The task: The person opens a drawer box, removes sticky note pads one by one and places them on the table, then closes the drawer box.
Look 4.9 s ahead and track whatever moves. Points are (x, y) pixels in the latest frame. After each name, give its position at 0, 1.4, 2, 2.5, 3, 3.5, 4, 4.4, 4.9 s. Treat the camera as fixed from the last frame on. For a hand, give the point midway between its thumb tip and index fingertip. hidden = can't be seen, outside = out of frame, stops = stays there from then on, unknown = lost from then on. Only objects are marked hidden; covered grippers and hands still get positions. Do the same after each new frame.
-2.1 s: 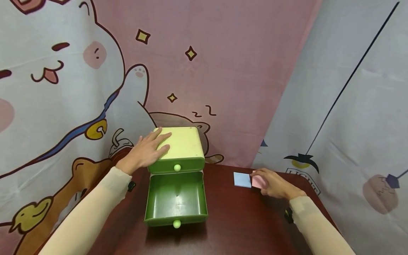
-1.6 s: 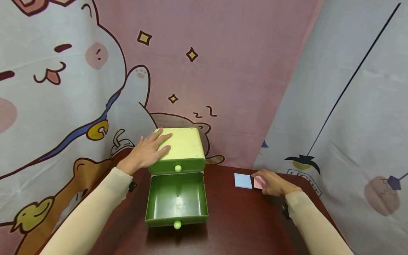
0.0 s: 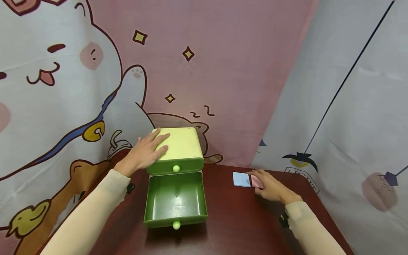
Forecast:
right hand: (256, 181) (227, 205) (208, 215) (192, 224) (183, 227) (180, 227) (180, 225) (182, 217) (183, 210)

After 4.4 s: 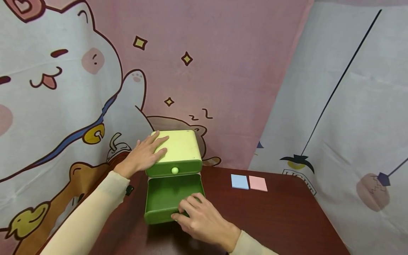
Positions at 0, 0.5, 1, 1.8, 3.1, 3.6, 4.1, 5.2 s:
green drawer with round knob: (175, 200) (175, 197) (176, 194) (175, 189) (175, 183) stops
right hand: (180, 218) (181, 210) (181, 208) (181, 197) (181, 189) (181, 187) (181, 185) (181, 201)

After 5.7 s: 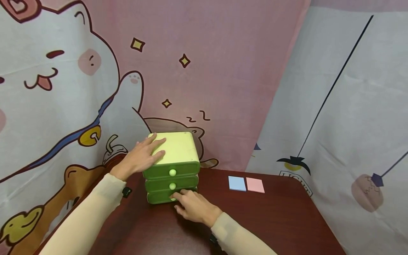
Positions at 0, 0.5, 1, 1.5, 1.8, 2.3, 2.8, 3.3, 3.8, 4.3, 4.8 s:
green drawer with round knob: (171, 197) (172, 197) (172, 197) (171, 198) (171, 199) (172, 201) (173, 202) (173, 206) (174, 209) (174, 212) (174, 215)
right hand: (177, 204) (177, 203) (176, 202) (176, 203) (176, 204) (176, 208) (177, 213) (177, 219) (181, 227) (184, 234) (186, 240)

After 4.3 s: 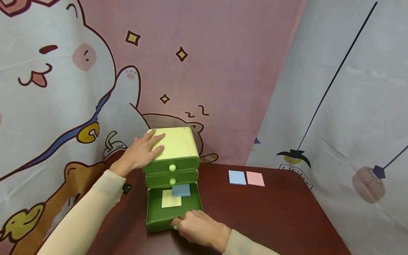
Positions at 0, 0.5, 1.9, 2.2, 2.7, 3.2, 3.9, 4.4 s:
blue sticky note pad: (181, 191) (181, 191) (181, 191) (181, 191) (181, 191) (180, 198) (178, 199) (176, 202)
right hand: (185, 229) (187, 235) (181, 242) (178, 235) (176, 214) (181, 204) (181, 208) (178, 207)

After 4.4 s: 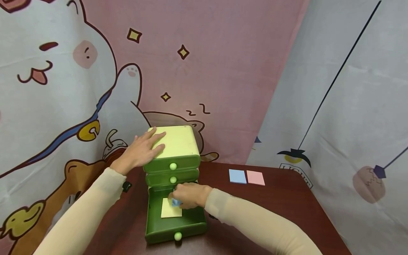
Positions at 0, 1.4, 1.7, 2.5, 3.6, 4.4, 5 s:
blue sticky note pad: (178, 200) (181, 205) (181, 205) (181, 206) (184, 201) (198, 195) (210, 191)
right hand: (178, 205) (183, 210) (181, 210) (181, 212) (184, 205) (199, 200) (212, 196)

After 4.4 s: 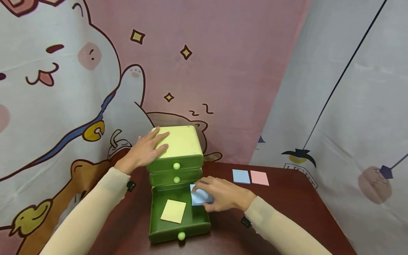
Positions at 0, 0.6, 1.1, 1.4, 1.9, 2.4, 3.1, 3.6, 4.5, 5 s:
blue sticky note pad: (201, 195) (214, 191) (227, 188) (234, 187) (240, 188) (243, 190) (242, 192) stops
right hand: (202, 200) (215, 196) (230, 193) (237, 192) (243, 192) (246, 194) (244, 197) (244, 196) (231, 194) (222, 193)

